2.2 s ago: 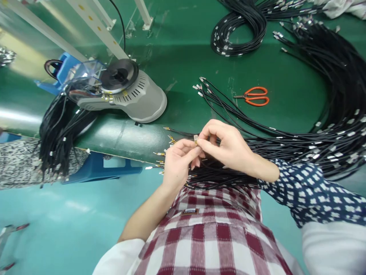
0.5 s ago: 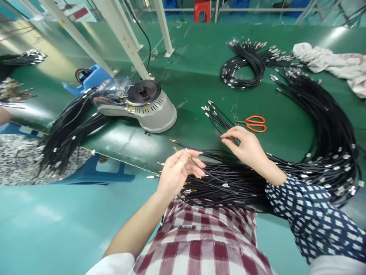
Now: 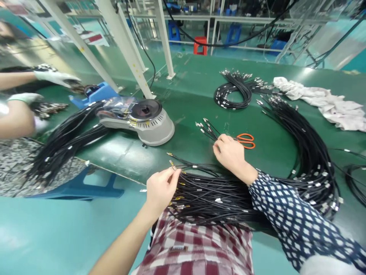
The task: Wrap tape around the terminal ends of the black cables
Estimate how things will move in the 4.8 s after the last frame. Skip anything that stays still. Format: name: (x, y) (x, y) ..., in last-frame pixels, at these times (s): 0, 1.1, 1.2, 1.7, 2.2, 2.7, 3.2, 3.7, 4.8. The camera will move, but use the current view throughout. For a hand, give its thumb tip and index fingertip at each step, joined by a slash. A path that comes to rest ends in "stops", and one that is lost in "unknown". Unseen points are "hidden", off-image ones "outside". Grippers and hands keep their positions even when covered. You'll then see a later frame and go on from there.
black cable with metal terminal: (216, 140) (197, 188) (197, 188) (197, 191) (198, 191) (198, 191) (195, 186) (192, 190) (197, 198)
small yellow tape piece: hidden (193, 169) (193, 169) (192, 170) (192, 170) (192, 170) (194, 160) (185, 165) (191, 171)
left hand: (180, 171)/(174, 184) (193, 174)/(195, 162) (193, 174)/(195, 162) (193, 177)/(195, 164) (193, 176)/(196, 164) (194, 176)/(195, 165) (185, 166)/(188, 161) (190, 170)/(184, 168) (196, 174)/(189, 176)
right hand: (216, 145)/(217, 148) (193, 171)/(197, 160) (194, 170)/(198, 160) (196, 171)/(200, 164) (196, 170)/(203, 163) (196, 169)/(203, 163) (194, 158)/(196, 160) (189, 166)/(190, 169) (193, 171)/(195, 175)

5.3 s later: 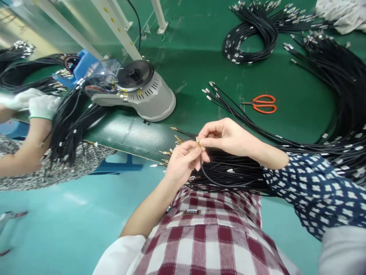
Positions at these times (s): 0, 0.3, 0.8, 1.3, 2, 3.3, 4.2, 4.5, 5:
black cable with metal terminal: (209, 180) (210, 171) (211, 163) hidden hidden hidden hidden hidden hidden
black cable with metal terminal: hidden hidden hidden (232, 120) (202, 165) (192, 167) (202, 163) (205, 162) (202, 167)
small yellow tape piece: (199, 144) (190, 139) hidden hidden hidden hidden hidden hidden hidden
small yellow tape piece: hidden hidden hidden hidden hidden (143, 82) (198, 142) (198, 137) (190, 143)
left hand: (204, 146)/(202, 151) (197, 141)/(193, 144) (186, 139)/(189, 142) (176, 142)/(176, 151) (192, 138)/(201, 139) (180, 136)/(195, 141) (195, 141)/(192, 149) (190, 141)/(185, 135) (192, 147)/(195, 133)
right hand: (198, 142)/(199, 146) (208, 136)/(209, 141) (218, 126)/(219, 128) (226, 127)/(233, 129) (192, 134)/(193, 133) (135, 62)/(148, 87) (199, 132)/(197, 142) (198, 139)/(201, 142) (189, 142)/(194, 147)

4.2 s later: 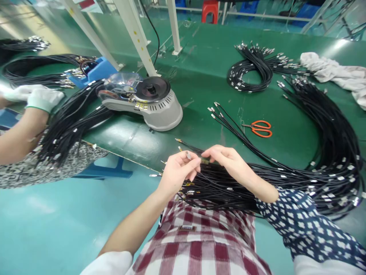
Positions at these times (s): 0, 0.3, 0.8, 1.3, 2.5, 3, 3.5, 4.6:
black cable with metal terminal: (207, 180) (209, 178) (207, 183) (206, 183) (210, 186) (212, 189) (211, 188) (214, 194)
left hand: (202, 157)/(197, 164) (197, 157)/(192, 149) (199, 162)/(201, 149) (200, 162)/(202, 150) (201, 161)/(198, 166) (208, 165)/(201, 163) (207, 164)/(202, 168) (206, 166)/(206, 172)
right hand: (207, 149)/(202, 157) (205, 155)/(207, 158) (197, 158)/(200, 162) (196, 158)/(201, 162) (201, 159)/(200, 161) (201, 162)/(204, 162) (203, 161)/(202, 159) (202, 164)/(204, 167)

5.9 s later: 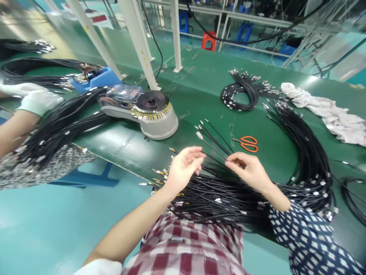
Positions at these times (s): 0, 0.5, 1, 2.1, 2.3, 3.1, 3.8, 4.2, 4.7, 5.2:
black cable with metal terminal: (226, 160) (215, 188) (202, 194) (199, 192) (198, 193) (205, 192) (204, 192) (205, 192) (206, 191) (208, 198)
small yellow tape piece: hidden hidden hidden hidden (165, 94) (200, 167) (198, 169) (198, 169) (198, 170) (200, 173)
left hand: (205, 157)/(202, 150) (207, 176)/(205, 174) (198, 170)/(197, 172) (198, 171)/(196, 173) (198, 170)/(196, 172) (202, 172)/(199, 160) (201, 172)/(199, 162) (199, 169)/(197, 163) (203, 173)/(197, 175) (203, 176)/(200, 182)
right hand: (226, 163)/(227, 165) (207, 169)/(206, 168) (176, 100)/(178, 103) (170, 100)/(170, 95) (170, 98)/(167, 91) (201, 168)/(203, 171) (199, 167)/(201, 172) (200, 168)/(201, 173) stops

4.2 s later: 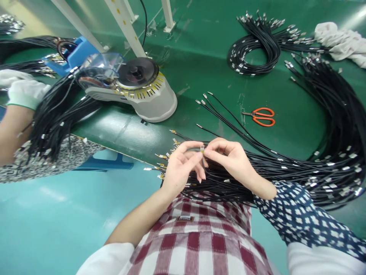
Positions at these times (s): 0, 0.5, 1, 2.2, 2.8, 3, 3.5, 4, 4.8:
black cable with metal terminal: (212, 177) (214, 176) (216, 184) (217, 185) (211, 178) (202, 179) hidden hidden hidden
black cable with metal terminal: (214, 134) (214, 134) (214, 134) (214, 134) (217, 135) (215, 134) (222, 138) (225, 173) (225, 173)
small yellow tape piece: hidden hidden hidden hidden hidden hidden hidden (231, 138) (217, 152)
left hand: (203, 153)/(202, 145) (208, 157)/(202, 159) (208, 160)/(206, 166) (208, 163)/(207, 167) (193, 157)/(197, 163) (191, 166)/(194, 170) (186, 160)/(189, 166) (219, 151)/(216, 156) (221, 157)/(214, 152)
right hand: (204, 151)/(207, 157) (204, 151)/(207, 156) (206, 154)/(209, 157) (203, 158)/(205, 161) (216, 140)/(219, 138) (214, 135)/(216, 134) (220, 135)/(222, 139) (235, 137)/(233, 134) (217, 152)/(224, 146)

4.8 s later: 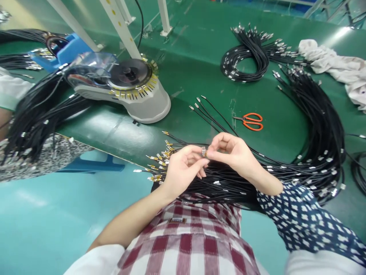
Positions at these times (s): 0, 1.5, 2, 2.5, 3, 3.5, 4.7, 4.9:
left hand: (210, 158)/(204, 154) (204, 152)/(199, 157) (208, 157)/(199, 159) (209, 160)/(200, 159) stops
right hand: (206, 154)/(213, 149) (204, 153)/(213, 146) (205, 151)/(214, 145) (205, 155)/(215, 146) (203, 155)/(214, 147) (201, 154)/(213, 149) (204, 153)/(221, 147) (203, 152)/(222, 148)

